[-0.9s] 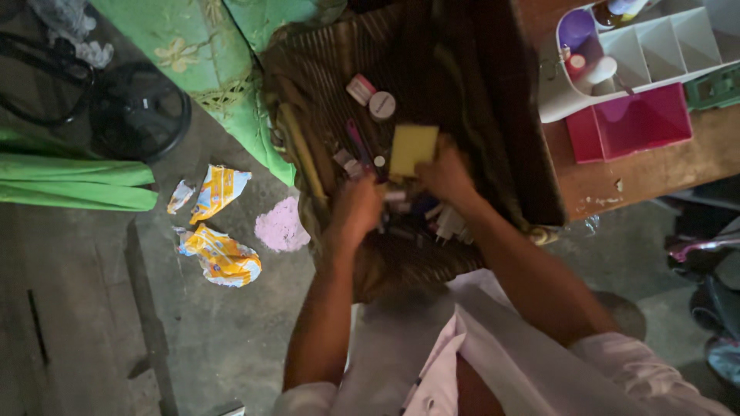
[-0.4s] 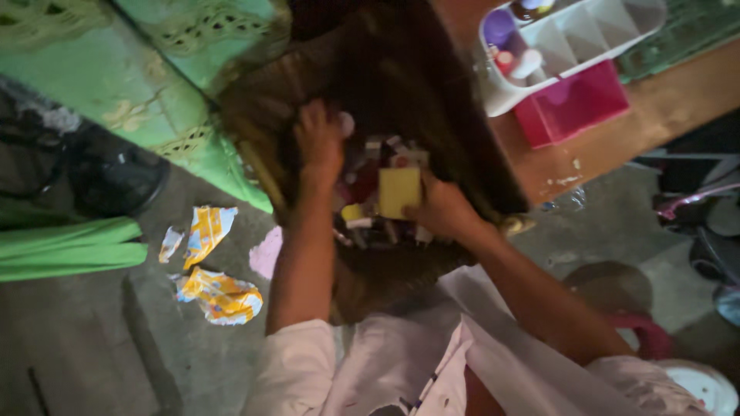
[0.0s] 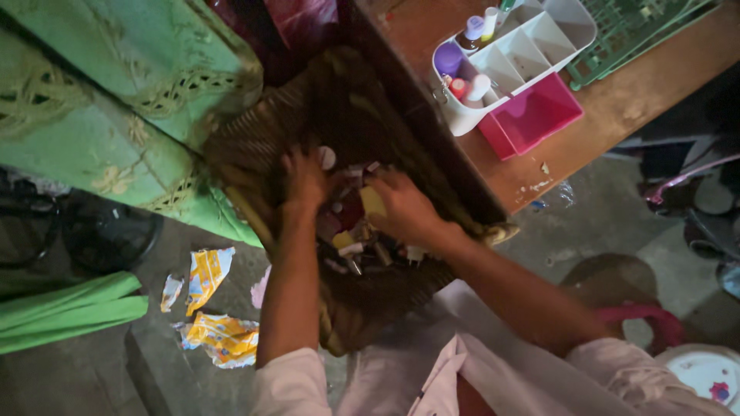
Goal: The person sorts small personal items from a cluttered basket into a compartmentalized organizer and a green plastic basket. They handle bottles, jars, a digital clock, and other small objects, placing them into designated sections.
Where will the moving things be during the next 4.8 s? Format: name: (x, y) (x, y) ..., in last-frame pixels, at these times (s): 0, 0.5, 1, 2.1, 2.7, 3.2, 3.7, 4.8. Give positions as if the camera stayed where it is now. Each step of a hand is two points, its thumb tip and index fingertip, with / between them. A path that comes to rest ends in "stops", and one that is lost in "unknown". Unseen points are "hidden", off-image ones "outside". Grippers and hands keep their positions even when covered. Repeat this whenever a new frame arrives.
yellow rectangular pad: (372, 202) (382, 200) (392, 198) stops
small jar with pink lid: hidden hidden (545, 197) (731, 24) hidden hidden hidden hidden
small jar with white lid: (326, 157) (360, 188) (520, 185) (679, 46) outside outside outside hidden
left hand: (344, 175)/(312, 138) (356, 202)/(348, 173) (546, 212)/(539, 166) (707, 55)/(711, 28) (671, 35)/(678, 1) (676, 15)/(652, 22) (636, 32)/(628, 37) (623, 46)/(613, 43)
right hand: (372, 218)/(369, 178) (357, 204)/(358, 161) (544, 201)/(541, 147) (703, 57)/outside (689, 13)/(706, 4) (712, 16)/outside (699, 38)/(703, 21) (683, 44)/(679, 26)

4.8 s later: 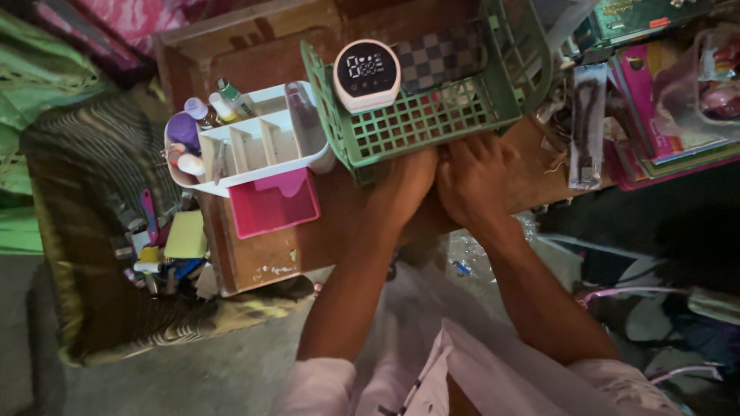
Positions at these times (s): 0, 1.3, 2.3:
left hand: (426, 142)/(424, 135) (446, 118)/(442, 117) (460, 139)/(466, 108)
right hand: (448, 161)/(446, 142) (440, 164)/(445, 145) (512, 116)/(520, 91)

